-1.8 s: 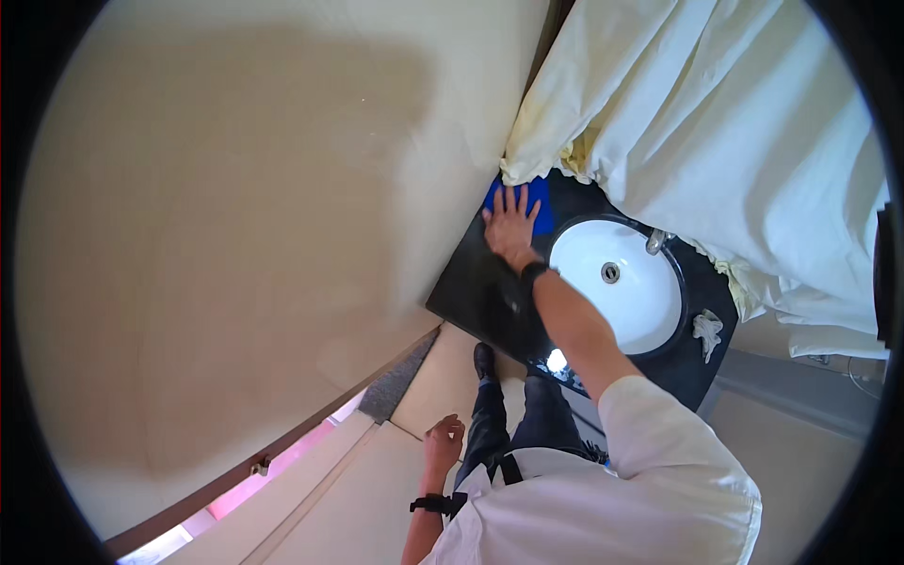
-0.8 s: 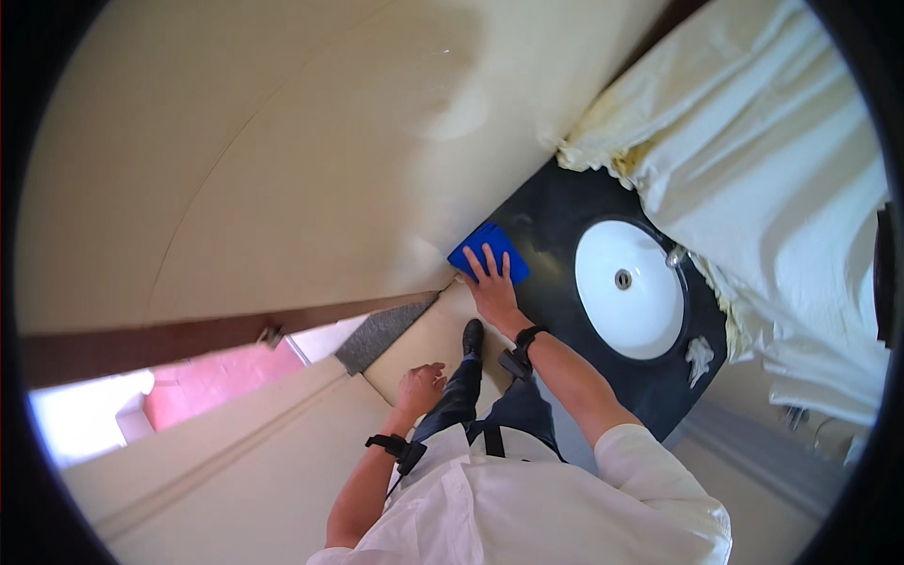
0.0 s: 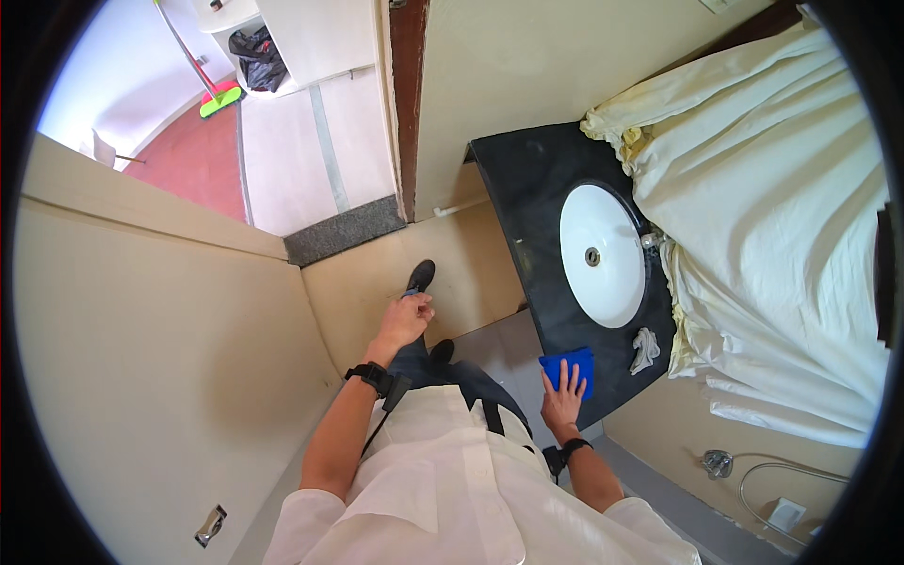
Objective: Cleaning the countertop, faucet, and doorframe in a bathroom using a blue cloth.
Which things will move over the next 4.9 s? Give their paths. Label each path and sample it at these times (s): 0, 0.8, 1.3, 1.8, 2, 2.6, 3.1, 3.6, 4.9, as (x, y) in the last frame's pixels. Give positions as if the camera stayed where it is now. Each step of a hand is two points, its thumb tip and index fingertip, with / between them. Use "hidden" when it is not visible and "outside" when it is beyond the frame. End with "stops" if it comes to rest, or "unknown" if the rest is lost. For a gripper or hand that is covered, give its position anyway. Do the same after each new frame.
blue cloth: (568, 374) (498, 179) (555, 349) (572, 419) (596, 439) (584, 394) (643, 346) (634, 358) (576, 397)
left hand: (427, 311)/(427, 298) (380, 272)/(379, 264) (491, 264)/(493, 255) (507, 297)/(510, 286) (529, 308)/(535, 300) (545, 342)/(554, 342) (616, 337)/(626, 338) (619, 323)/(623, 326) (618, 330)/(627, 336)
right hand: (549, 390)/(544, 368) (479, 202)/(472, 178) (532, 364)/(530, 341) (550, 436)/(566, 418) (567, 444)/(601, 438) (576, 387)/(588, 405) (645, 348)/(652, 357) (624, 359)/(634, 367) (570, 394)/(582, 406)

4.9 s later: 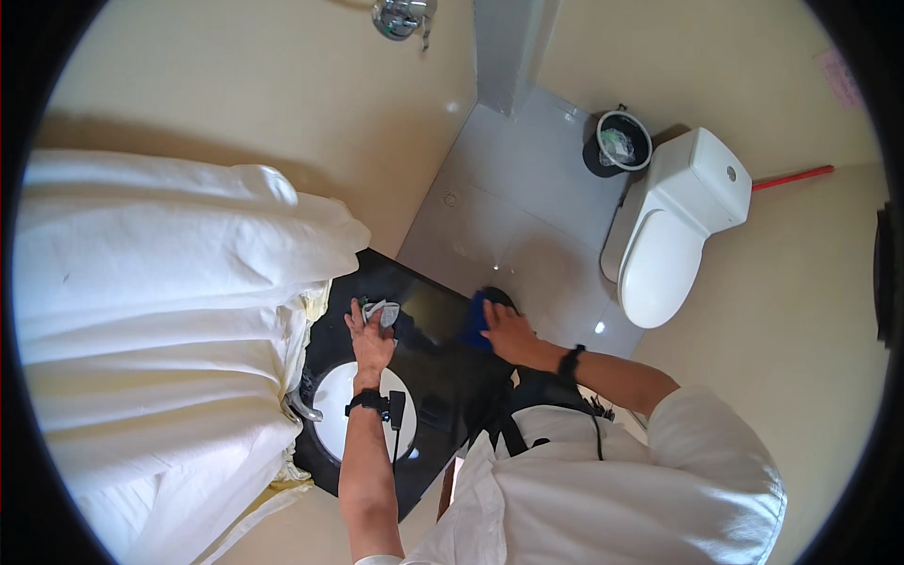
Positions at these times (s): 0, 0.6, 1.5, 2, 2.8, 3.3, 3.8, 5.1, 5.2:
blue cloth: (483, 322) (412, 281) (441, 424) (471, 365) (400, 324) (424, 325) (437, 319) (460, 381) (468, 383)
crumpled gray rag: (381, 314) (349, 312) stops
left hand: (388, 333)/(382, 309) (427, 389)/(416, 379) (433, 443)/(426, 436) (443, 438)/(433, 433) (448, 424)/(438, 438) stops
right hand: (485, 334)/(487, 300) (418, 295)/(420, 263) (449, 445)/(430, 430) (465, 386)/(457, 362) (399, 340)/(382, 321) (418, 342)/(402, 319) (431, 335)/(416, 313) (450, 389)/(430, 376) (463, 397)/(442, 385)

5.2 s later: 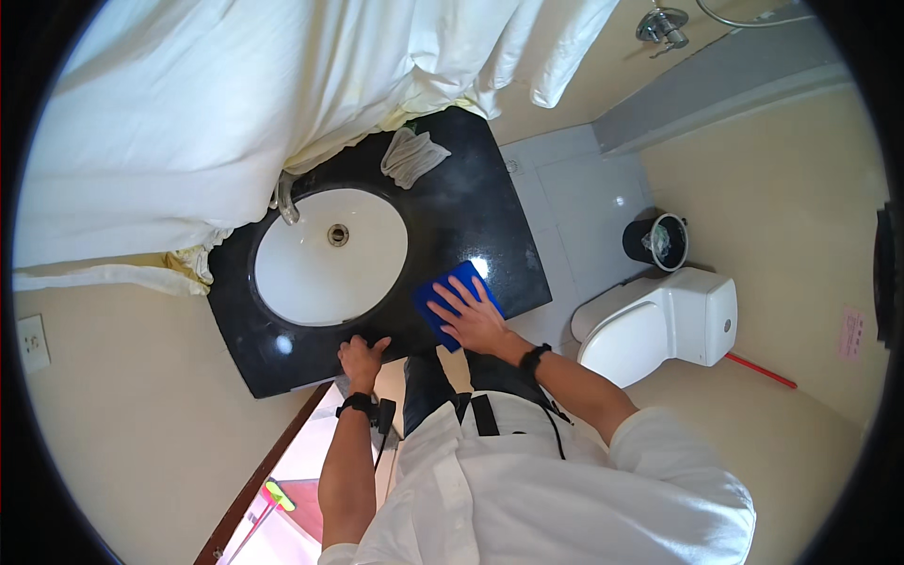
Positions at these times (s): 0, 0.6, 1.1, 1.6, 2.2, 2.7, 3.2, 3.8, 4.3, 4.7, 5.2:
blue cloth: (458, 304) (514, 277) (502, 297) (455, 266) (391, 322) (413, 288) (390, 326) hidden hidden hidden hidden
left hand: (389, 341)/(363, 346) (386, 342)/(360, 346) (387, 341)/(360, 345) (388, 353)/(368, 346) (379, 350)/(366, 345) (391, 339)/(380, 326) (364, 370)/(355, 361) (326, 352)/(303, 334) (306, 328)/(287, 309) (304, 343)/(283, 329) (270, 316)/(257, 305)
right hand: (443, 314)/(432, 288) (492, 283)/(501, 251) (473, 316)/(477, 284) (443, 287)/(432, 258) (391, 353)/(373, 328) (411, 312)/(393, 287) (393, 354)/(373, 330) unknown

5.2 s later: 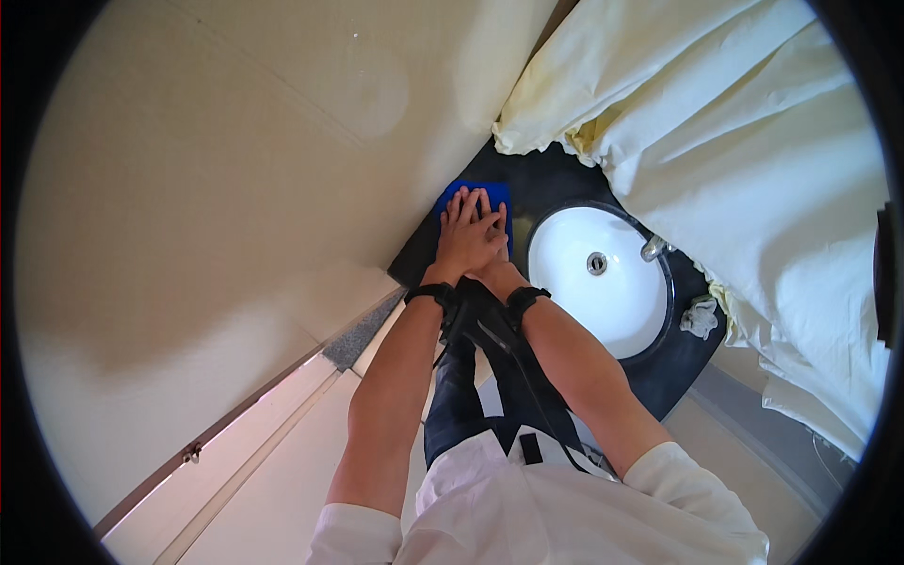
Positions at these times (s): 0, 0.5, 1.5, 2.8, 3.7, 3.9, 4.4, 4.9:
blue cloth: hidden hidden (498, 244) (430, 282) (518, 300) (526, 217) (579, 215) (529, 311)
left hand: (498, 240)/(496, 213) (466, 304)/(460, 275) (443, 326)/(441, 298) (401, 346)/(398, 338) (465, 280)/(461, 259) (462, 281)/(455, 260) (457, 279)/(452, 261) (463, 273)/(460, 253)

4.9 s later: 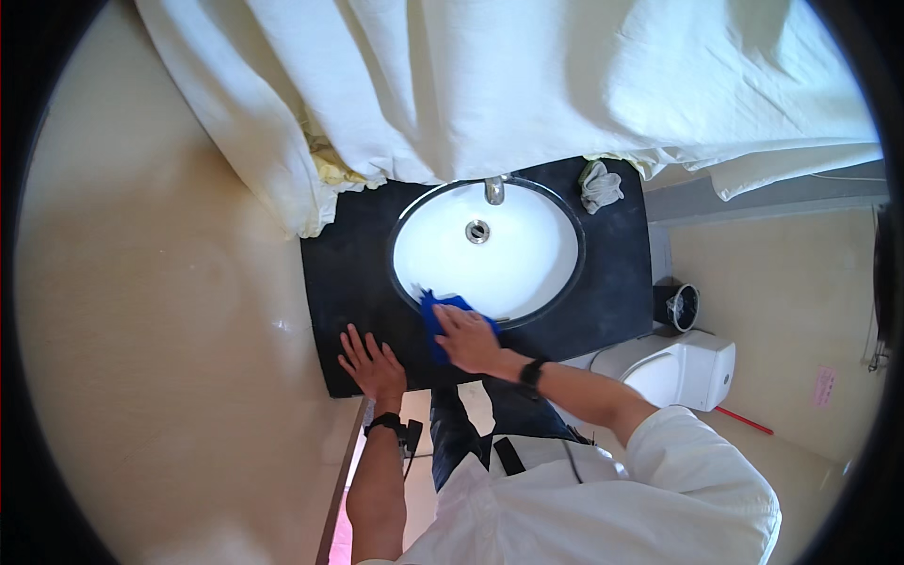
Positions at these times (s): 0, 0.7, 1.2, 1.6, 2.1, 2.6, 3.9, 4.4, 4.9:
blue cloth: (455, 325) (509, 196) (567, 213) (558, 290) (401, 284) (457, 191) (523, 186) (491, 156) (517, 207)
white draped sheet: (501, 92) (501, 92) (501, 92) (501, 92) (501, 92) (501, 92) (475, 45) (446, 43) (466, 45)
right hand: (442, 338)/(441, 305) (530, 208)/(512, 201) (573, 241)/(559, 228) (547, 313)/(545, 293) (393, 280)/(403, 278) (473, 180)/(473, 182) (526, 202)/(523, 187) (489, 159)/(490, 143) (524, 198)/(518, 192)

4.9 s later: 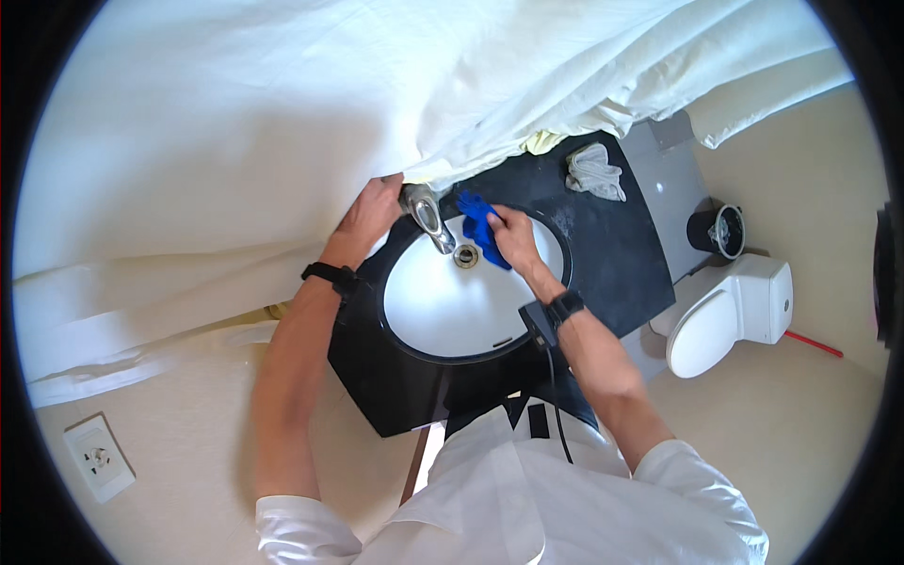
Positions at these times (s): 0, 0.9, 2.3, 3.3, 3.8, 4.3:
blue cloth: (483, 227) (445, 188) (432, 236) (443, 230) (452, 221) (440, 211)
white draped sheet: (339, 120) (341, 106) (343, 102) (329, 136) (334, 119) (330, 113)
left hand: (389, 192)/(392, 184) (397, 179)/(396, 180) (406, 186)/(410, 172) (411, 184)/(416, 172) stops
right hand: (486, 216)/(481, 210) (444, 204)/(437, 180) (432, 259)/(425, 241) (448, 212)/(444, 223) (416, 238)/(433, 211) (419, 234)/(439, 208)

